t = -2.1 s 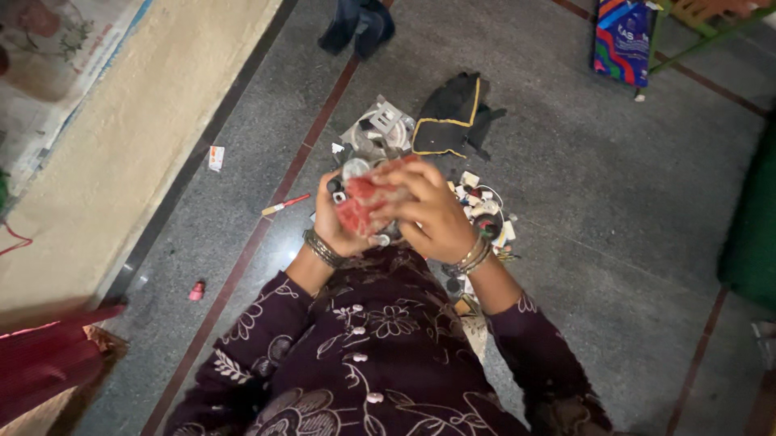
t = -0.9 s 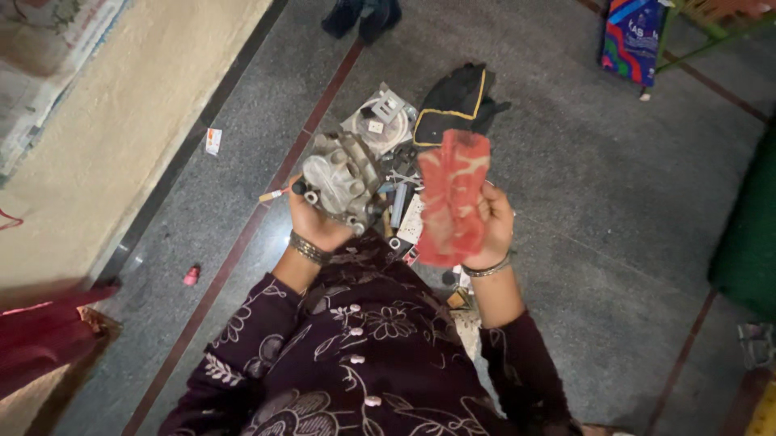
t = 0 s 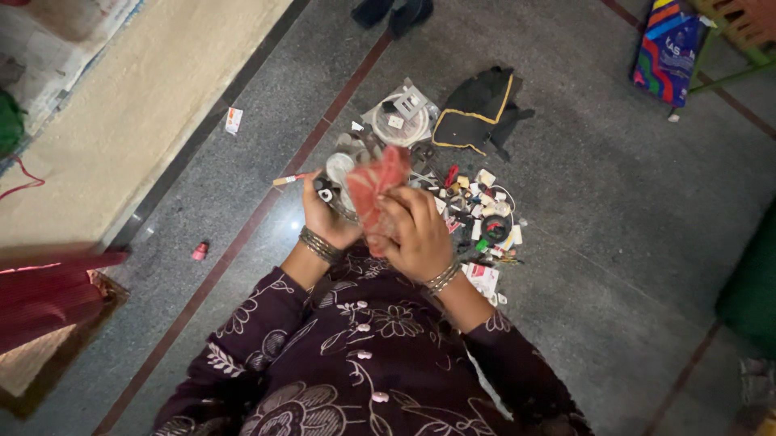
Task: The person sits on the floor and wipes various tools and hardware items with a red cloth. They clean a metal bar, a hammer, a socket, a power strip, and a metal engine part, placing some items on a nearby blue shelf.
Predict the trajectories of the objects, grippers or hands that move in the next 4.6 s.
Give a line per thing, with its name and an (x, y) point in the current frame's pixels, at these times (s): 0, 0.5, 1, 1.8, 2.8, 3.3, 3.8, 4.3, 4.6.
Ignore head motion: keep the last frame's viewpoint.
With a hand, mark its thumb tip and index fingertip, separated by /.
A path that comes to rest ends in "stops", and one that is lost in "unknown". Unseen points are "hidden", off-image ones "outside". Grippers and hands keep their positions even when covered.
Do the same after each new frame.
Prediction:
red cloth: (376, 188) (414, 188) (343, 198) (363, 186) (129, 112) (100, 171) (98, 54) (138, 20) outside
grey metal engine part: (348, 173) (361, 190) (359, 183) (338, 207) (96, 166) outside outside outside outside
left hand: (320, 165)/(371, 155) (321, 168)/(365, 164) (326, 174)/(361, 165) (315, 185)/(355, 173) (112, 163)/(159, 149) outside outside outside outside
right hand: (368, 239)/(387, 197) (430, 171)/(421, 171) (351, 238)/(347, 222) (386, 206)/(367, 195) (139, 113)/(119, 97) (94, 173)/(87, 148) (69, 20)/(90, 22) outside outside

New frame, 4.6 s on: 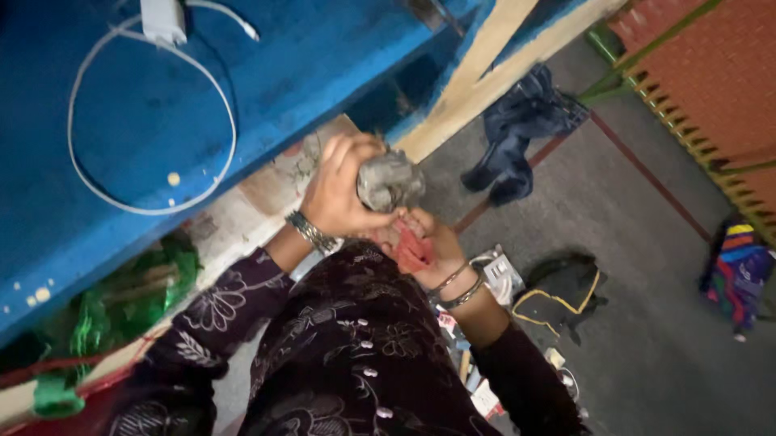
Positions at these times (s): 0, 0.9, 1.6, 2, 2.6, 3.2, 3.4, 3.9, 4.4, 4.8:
red cloth: (411, 247) outside outside outside outside outside outside (499, 216) (501, 383) (450, 415)
grey metal engine part: (389, 183) outside outside outside outside outside outside hidden hidden hidden
left hand: (400, 213)/(381, 145) outside outside (313, 18)/outside outside outside (366, 59)/outside (454, 238)/(483, 181) (453, 368)/(503, 335) (414, 386)/(461, 355)
right hand: (415, 208)/(395, 213) outside outside outside outside outside (363, 2)/outside (491, 227)/(500, 204) (495, 393)/(509, 379) (451, 425)/(464, 414)

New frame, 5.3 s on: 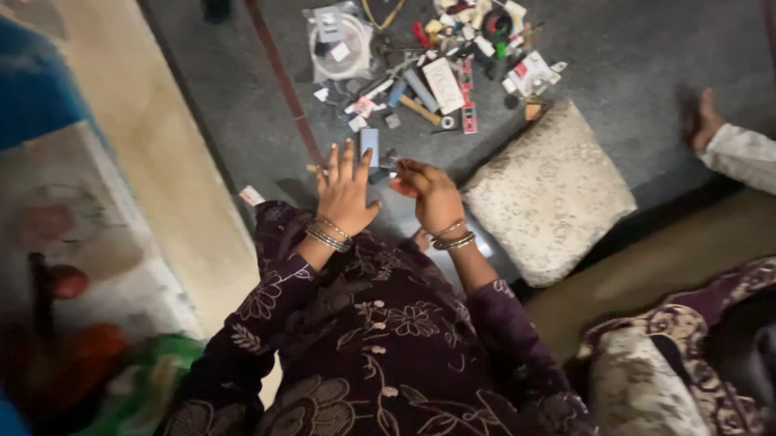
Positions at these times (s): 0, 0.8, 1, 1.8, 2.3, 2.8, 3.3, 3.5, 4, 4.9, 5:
red cloth: (404, 182) (548, 154) (583, 119) outside (568, 41) (496, 104) (472, 103) (470, 102) (466, 101) (479, 101) (481, 102)
left hand: (378, 207)/(365, 150) (455, 168)/(432, 119) (476, 134)/(452, 86) (521, 76)/(494, 58) (503, 94)/(486, 82) (473, 121)/(463, 117) (469, 145)/(462, 144) (472, 134)/(465, 134) (471, 133)/(461, 132) (464, 84)/(449, 81) (461, 83)/(452, 78)
right hand: (409, 188)/(400, 175) (555, 156)/(551, 144) (588, 124)/(584, 110) (621, 8)/outside (572, 46)/(576, 35) (502, 105)/(503, 98) (474, 104)/(482, 96) (465, 109)/(473, 92) (458, 110)/(468, 92) (476, 114)/(480, 91) (479, 114)/(481, 93)

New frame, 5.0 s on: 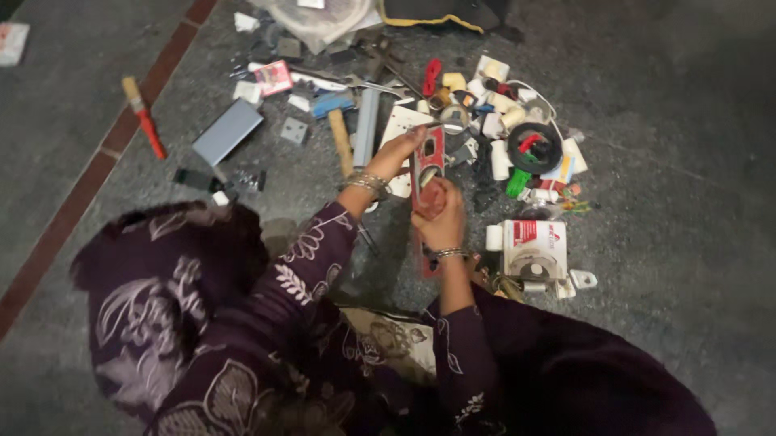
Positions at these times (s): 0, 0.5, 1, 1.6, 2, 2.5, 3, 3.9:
red cloth: (430, 199) (450, 201) (431, 174) (433, 167) (426, 147) (424, 147) (417, 154) (447, 158)
red spirit level: (428, 196) (420, 180) (424, 170) (414, 204) (408, 193) (408, 194) (413, 194) (423, 194)
left hand: (420, 136)/(421, 134) (439, 145)/(438, 134) (419, 137)/(436, 136) (407, 144)/(447, 153) (403, 143)/(431, 150) (400, 141)/(421, 153) (391, 148)/(411, 156) (421, 158)/(431, 165)
right hand: (415, 216)/(439, 182) (449, 195)/(460, 172) (421, 191)/(451, 151) (444, 194)/(437, 172) (423, 167)/(420, 153) (420, 170)/(415, 156) (410, 180)/(408, 174) (436, 170)/(438, 162)

